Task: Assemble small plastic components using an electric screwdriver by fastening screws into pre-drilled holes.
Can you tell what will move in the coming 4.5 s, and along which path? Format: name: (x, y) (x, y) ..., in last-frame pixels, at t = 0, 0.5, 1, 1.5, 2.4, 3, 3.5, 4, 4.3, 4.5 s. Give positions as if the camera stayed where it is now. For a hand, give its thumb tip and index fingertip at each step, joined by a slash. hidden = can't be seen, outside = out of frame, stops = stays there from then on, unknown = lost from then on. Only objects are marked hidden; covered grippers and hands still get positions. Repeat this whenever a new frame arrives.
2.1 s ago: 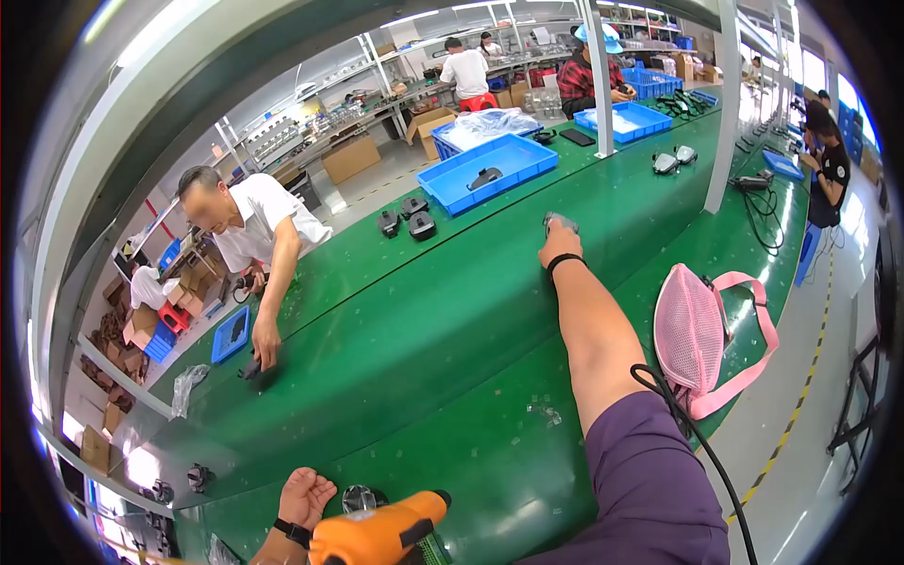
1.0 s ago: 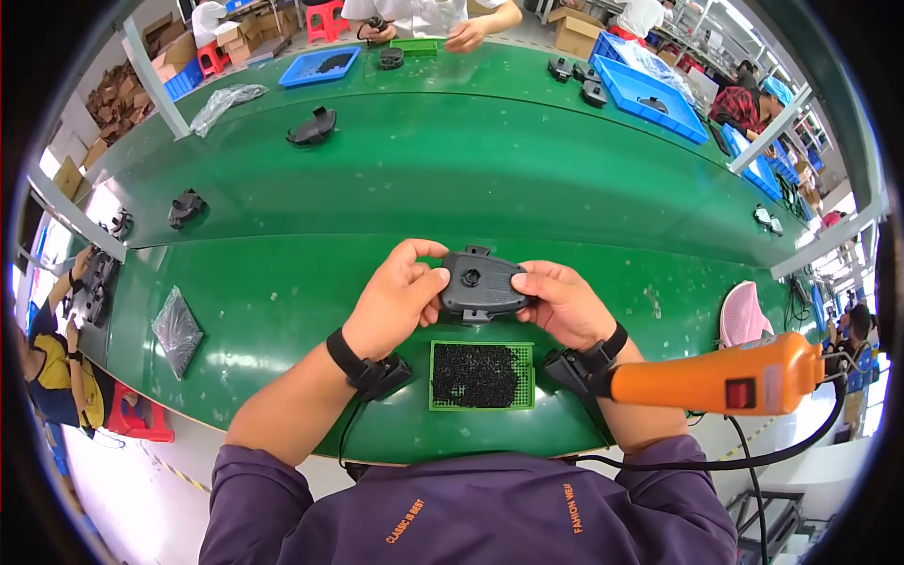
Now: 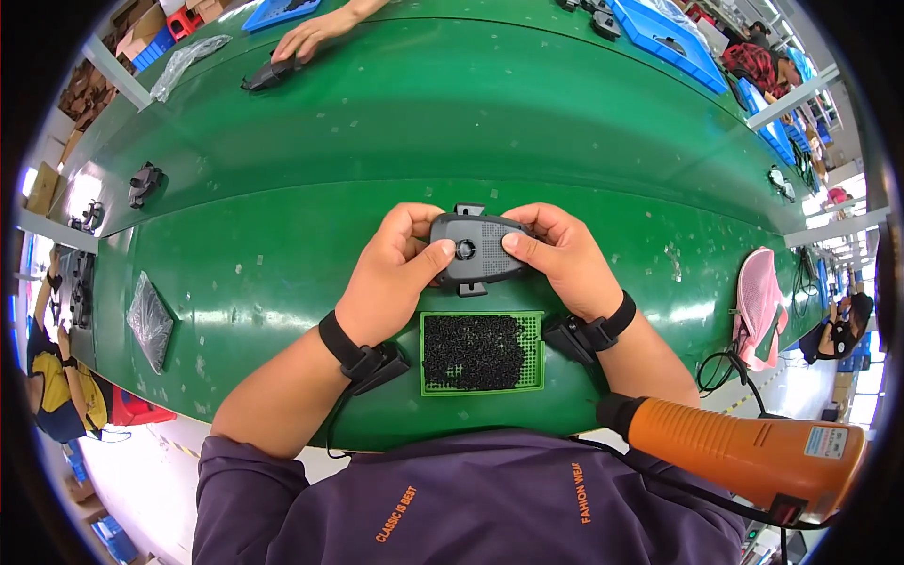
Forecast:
black plastic phone holder: (476, 250) (481, 258) (497, 251) (497, 251) (497, 251) (497, 251) (508, 253) stops
orange electric screwdriver: (734, 452) (734, 452) (734, 452) (766, 364) (769, 252) (738, 281) (732, 228) (687, 171) (678, 172) (673, 171)
left hand: (449, 244)/(449, 220) (454, 248)/(452, 223) (432, 245)/(425, 211) (467, 360)/(479, 348) (513, 326)/(514, 310) (531, 332)/(511, 313) (506, 288)/(512, 240) (500, 285)/(510, 250) (503, 284)/(514, 251) unknown
right hand: (505, 240)/(498, 224) (501, 239)/(502, 228) (570, 205)/(553, 197) (732, 454)/(795, 306) (848, 313)/(792, 132) (816, 326)/(750, 166) (802, 227)/(724, 122) (704, 159)/(636, 113) (666, 152)/(624, 126) (658, 154)/(621, 137)

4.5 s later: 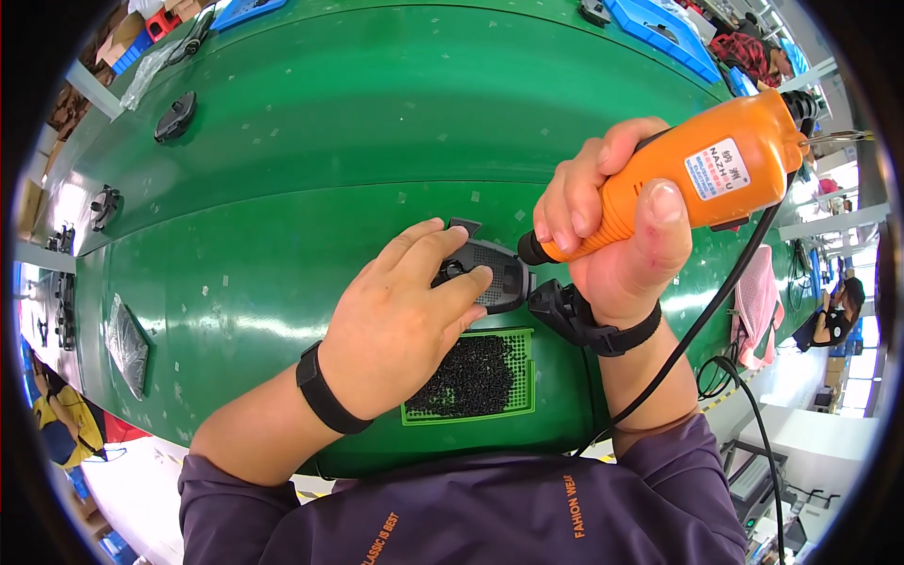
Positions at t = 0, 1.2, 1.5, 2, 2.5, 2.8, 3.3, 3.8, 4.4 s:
black plastic phone holder: (473, 277) (468, 269) (468, 269) (468, 269) (468, 269) (431, 274) (412, 278) (400, 280) (490, 284)
orange electric screwdriver: (668, 184) (771, 116) (772, 284) (726, 287) (700, 210) (667, 196) (624, 200) (610, 210) (786, 318)

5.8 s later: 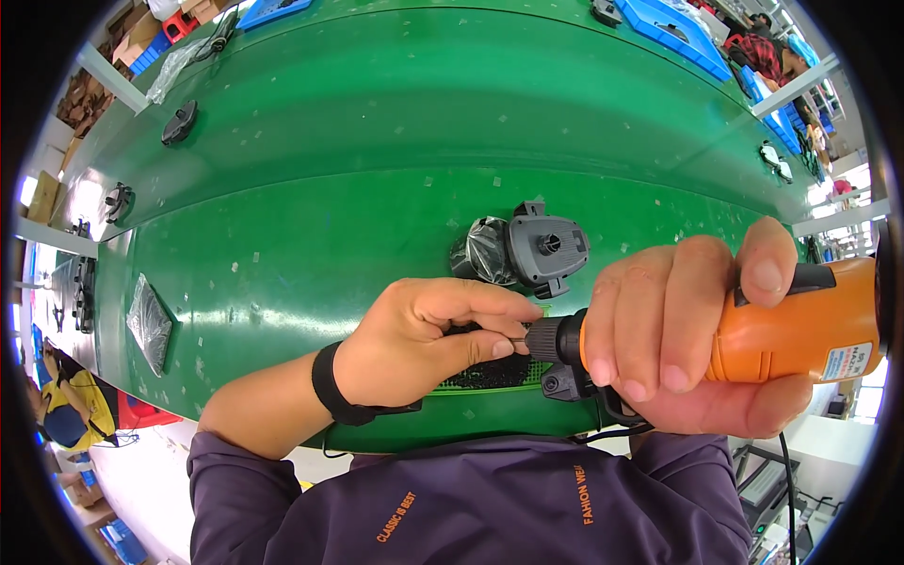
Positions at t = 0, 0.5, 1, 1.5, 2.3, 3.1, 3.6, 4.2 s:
black plastic phone holder: (547, 249) (566, 250) (577, 247) (526, 256) (524, 250) (522, 251) (527, 247) (494, 249)
orange electric screwdriver: (734, 329) (795, 293) (804, 293) (786, 277) (723, 239) (717, 228) (689, 221) (728, 242)
left hand: (501, 353)/(529, 312) (530, 310)/(572, 225) (550, 287)/(588, 200) (498, 291)/(546, 213) (501, 294)/(541, 229) (505, 294)/(527, 219) (509, 292)/(530, 215) (483, 290)/(492, 210)
right hand: (801, 420)/(774, 268) (875, 362)/(844, 199) (859, 346)/(838, 209) (840, 333)/(798, 193) (786, 275)/(701, 157) (776, 265)/(691, 153) (749, 286)/(683, 160) (793, 311)/(742, 178)

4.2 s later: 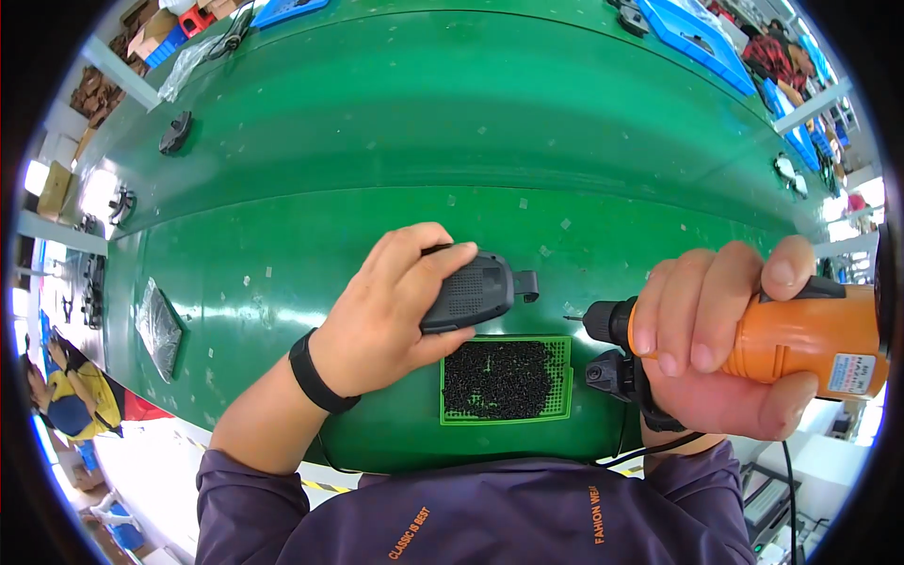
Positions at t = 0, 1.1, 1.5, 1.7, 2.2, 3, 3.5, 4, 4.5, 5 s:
black plastic phone holder: (468, 291) (467, 296) (465, 299) (469, 301) (447, 296) (484, 254) (480, 258) (481, 246) (480, 233) (527, 154)
orange electric screwdriver: (749, 333) (709, 299) (706, 294) (710, 309) (693, 283) (807, 295) (806, 293) (797, 266) (823, 441) (823, 441)
left hand: (455, 328)/(469, 243) (460, 336)/(476, 254) (459, 335)/(473, 256) (460, 339)/(476, 260) (447, 333)/(461, 254) (473, 305)/(496, 207) (469, 281)/(464, 190) (479, 272)/(454, 183) (483, 267)/(449, 173) (477, 273)/(440, 147)
right hand: (801, 425)/(780, 254) (712, 471)/(627, 239) (740, 445)/(631, 229) (726, 477)/(640, 265) (709, 378)/(599, 219) unknown

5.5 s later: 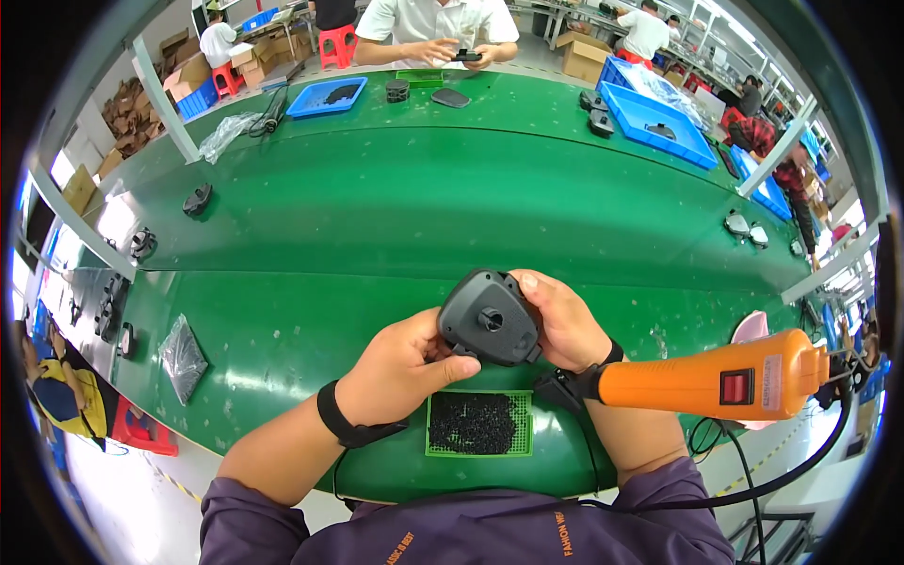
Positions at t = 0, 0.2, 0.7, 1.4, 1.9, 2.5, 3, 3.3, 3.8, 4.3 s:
black plastic phone holder: (489, 318) (484, 331) (452, 334) (445, 339) (463, 339) (494, 338) stops
orange electric screwdriver: (699, 383) (699, 383) (699, 383) (699, 383) (699, 383) (724, 405) (663, 288) (669, 266) (611, 262) (560, 264)
left hand: (476, 358)/(475, 324) (463, 376)/(462, 361) (437, 378)/(435, 371) (436, 375)/(423, 308) (446, 370)/(441, 310) (469, 436)/(481, 414) (476, 429)/(474, 421) (465, 393)/(458, 385) (467, 353)/(465, 339) (472, 357)/(471, 344)
right hand: (526, 275)/(492, 276) (512, 270)/(485, 293) (441, 300)/(444, 307) (450, 322)/(446, 299) (468, 326)/(465, 307) (729, 458)/(746, 331) (718, 298)/(658, 191) (782, 282)/(669, 167) (676, 242)/(610, 158) (604, 271)/(543, 192)

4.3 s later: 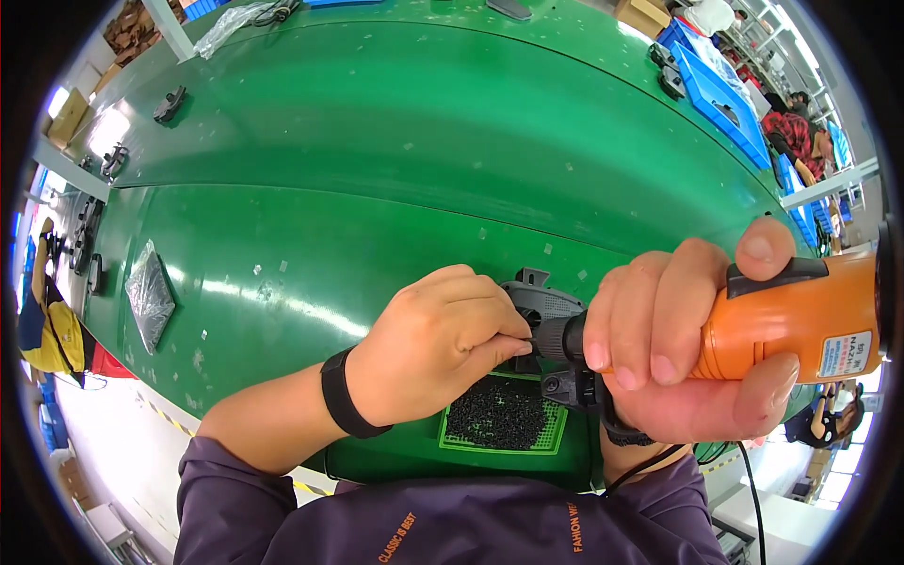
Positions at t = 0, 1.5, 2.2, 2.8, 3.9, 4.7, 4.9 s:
black plastic phone holder: (540, 311) (531, 315) (529, 312) (526, 312) (539, 324) (401, 124) (389, 116)
orange electric screwdriver: (734, 325) (738, 308) (670, 213) (660, 214) (793, 354) (806, 372) (809, 379)
left hand: (512, 348)/(517, 335) (514, 323)/(510, 267) (515, 323)/(514, 281) (513, 326)/(510, 285) (515, 319)/(518, 271) (369, 111)/(375, 99) (341, 116)/(338, 98)
right hand: (802, 388)/(754, 207) (794, 357)/(739, 190) (622, 220)/(599, 151) (604, 238)/(582, 182) (807, 413)/(786, 276) (794, 467)/(809, 323) (788, 474)/(811, 338)

